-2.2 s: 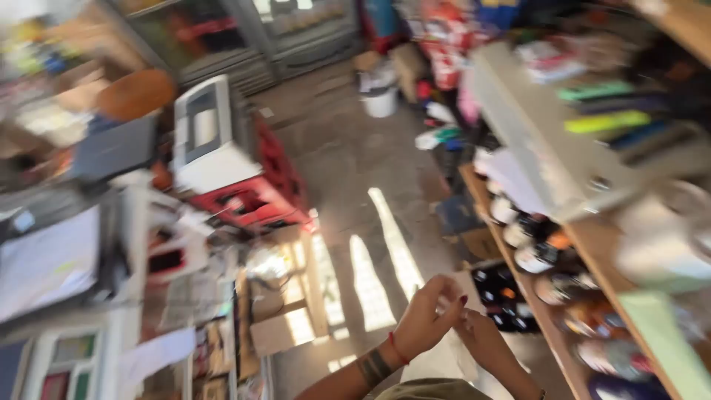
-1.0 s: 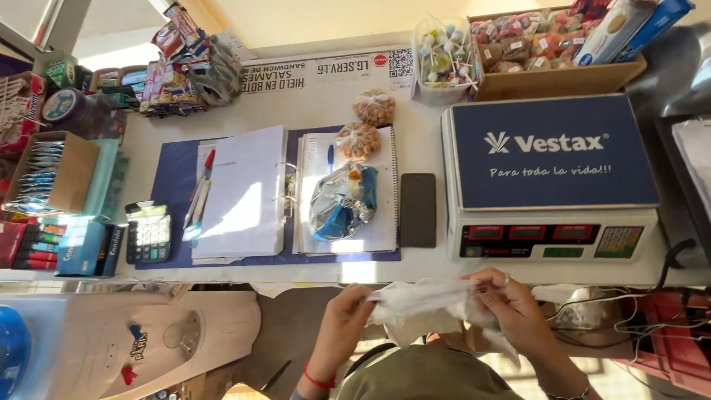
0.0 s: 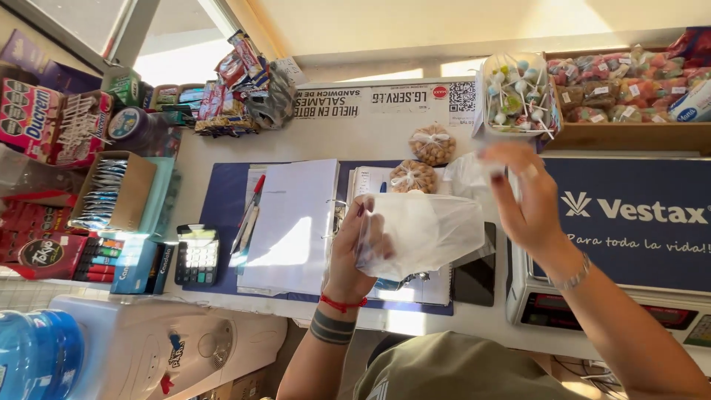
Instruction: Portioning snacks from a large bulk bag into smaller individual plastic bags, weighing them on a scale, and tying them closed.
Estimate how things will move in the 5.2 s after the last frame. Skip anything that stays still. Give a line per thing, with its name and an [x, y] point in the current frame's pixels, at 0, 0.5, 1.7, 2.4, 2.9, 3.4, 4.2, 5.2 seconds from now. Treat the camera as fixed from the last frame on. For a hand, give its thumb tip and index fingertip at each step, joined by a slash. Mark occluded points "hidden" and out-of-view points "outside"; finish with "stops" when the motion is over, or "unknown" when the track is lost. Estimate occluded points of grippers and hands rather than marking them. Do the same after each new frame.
large blue foil snack bag: [383, 282] [383, 282] [383, 282] [404, 242] [410, 256] [402, 264] [408, 281] [410, 278]
small clear plastic bag: [422, 231] [481, 224] [680, 204] [631, 199] [633, 209] stops
small clear plastic bag: [469, 172] [483, 188] stops
thin rubber band: hidden hidden hidden hidden hidden hidden [411, 242] [428, 222]
left hand: [359, 213]/[363, 209] [490, 237]/[448, 187] [597, 277]/[641, 243] [383, 227]/[377, 210] [387, 234]/[389, 213] [389, 240]/[389, 218] [378, 275]/[390, 249] [391, 304]/[386, 246]
right hand: [487, 186]/[478, 166] [491, 236]/[493, 241] [646, 240]/[637, 242] [635, 228]/[627, 200] [445, 270]/[444, 260] [410, 260]/[415, 255] [415, 237]/[430, 231] [425, 225]/[418, 202]

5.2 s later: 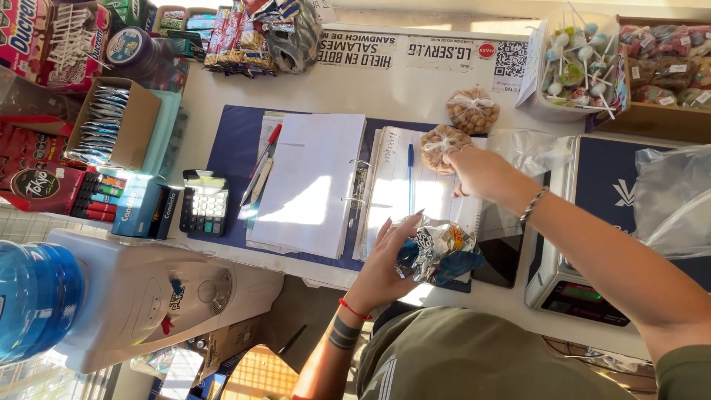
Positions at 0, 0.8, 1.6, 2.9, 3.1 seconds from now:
large blue foil snack bag: [440, 251] [433, 255] [428, 257] [456, 274] [500, 284]
thin rubber band: [457, 193] hidden [440, 192] stops
left hand: [416, 276]/[420, 216] [420, 192]/[410, 157] [406, 225]/[411, 244] [399, 291]/[379, 242] [422, 273]/[424, 277]
right hand: [454, 196]/[448, 170] [429, 185]/[428, 144] [449, 260]/[449, 258] [535, 248]/[526, 257] [574, 252]/[563, 278]

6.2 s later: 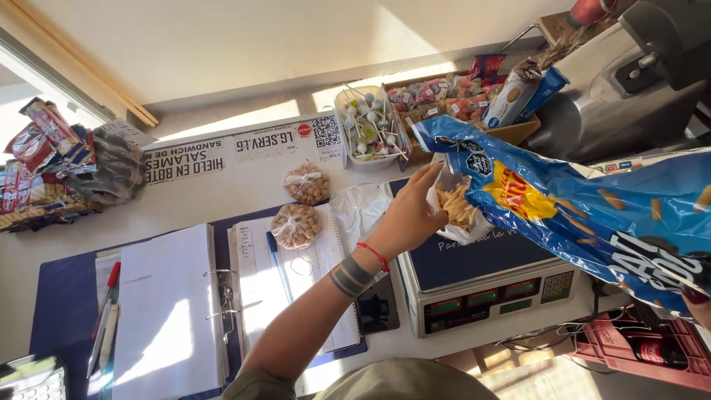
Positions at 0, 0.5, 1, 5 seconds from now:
small clear plastic bag: [458, 207] [450, 202] [459, 190] [470, 198]
left hand: [444, 219]/[442, 165] [447, 203]/[436, 154] [456, 199]/[446, 151] [443, 210]/[452, 161]

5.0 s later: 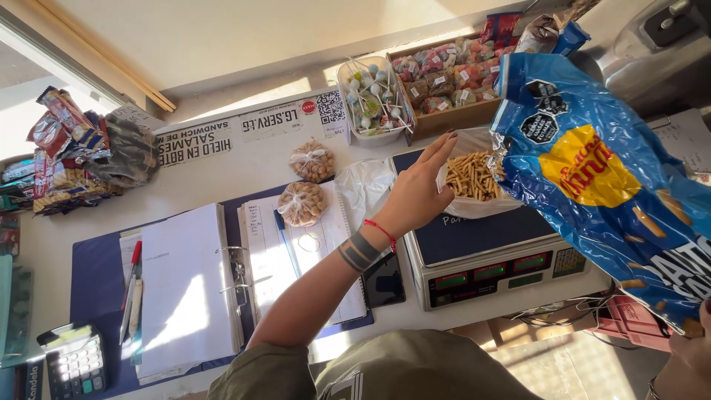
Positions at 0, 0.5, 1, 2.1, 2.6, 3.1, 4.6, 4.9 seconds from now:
large blue foil snack bag: hidden [637, 215] [358, 152] [182, 185] stops
small clear plastic bag: [475, 176] [473, 180] [473, 180] [479, 174] [484, 181] [472, 197] [460, 232] [457, 227]
left hand: [447, 189]/[456, 137] [451, 212]/[443, 165] [299, 224]/[300, 230] [446, 218]/[454, 174] [458, 166]/[463, 163] [408, 180]/[438, 163] [457, 207]/[457, 206] [458, 197]/[468, 202]

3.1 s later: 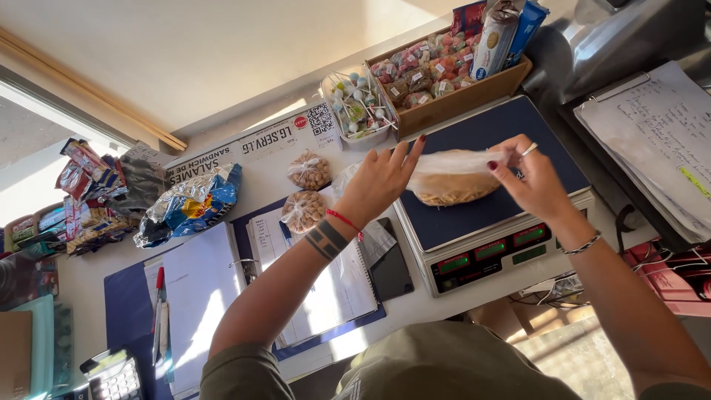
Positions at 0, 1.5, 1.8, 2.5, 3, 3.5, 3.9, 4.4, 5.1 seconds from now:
small clear plastic bag: [455, 178] [449, 212] [444, 207] [448, 199] [465, 212] [460, 202] [448, 192] [454, 195] [456, 195]
left hand: [394, 171]/[418, 150] [443, 189]/[443, 188] [441, 179]/[452, 182] [419, 182]/[411, 195] [469, 193]/[463, 192] [454, 180]/[459, 174] [447, 180]/[450, 184] [449, 190]/[442, 178] [467, 220]/[433, 162]
right hand: [489, 171]/[493, 158] [447, 202]/[447, 163] [457, 185]/[452, 164] [486, 189]/[489, 192] [482, 174]/[475, 173] [475, 170]/[472, 167] [465, 182]/[477, 154] [465, 183]/[467, 178] [476, 188]/[483, 174]

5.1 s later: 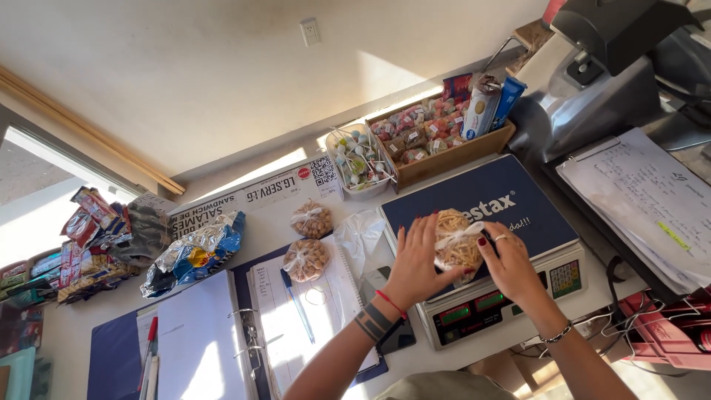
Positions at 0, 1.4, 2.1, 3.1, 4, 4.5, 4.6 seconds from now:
small clear plastic bag: [457, 243] [275, 238] stops
small clear plastic bag: [360, 237] [361, 245] [413, 326] [427, 311] [426, 273] [446, 246] [458, 258]
left hand: [469, 268]/[434, 212] [361, 234]/[361, 233] [400, 276]/[402, 270] [434, 314]/[427, 314] [379, 274]/[381, 257] [408, 263]/[416, 221] [435, 272]/[456, 241]
right hand: [476, 237]/[480, 223] [416, 319]/[405, 310] [427, 326]/[420, 286] [437, 301]/[463, 326] [497, 241]/[474, 256] [454, 296]/[443, 292] [435, 280]/[432, 271]

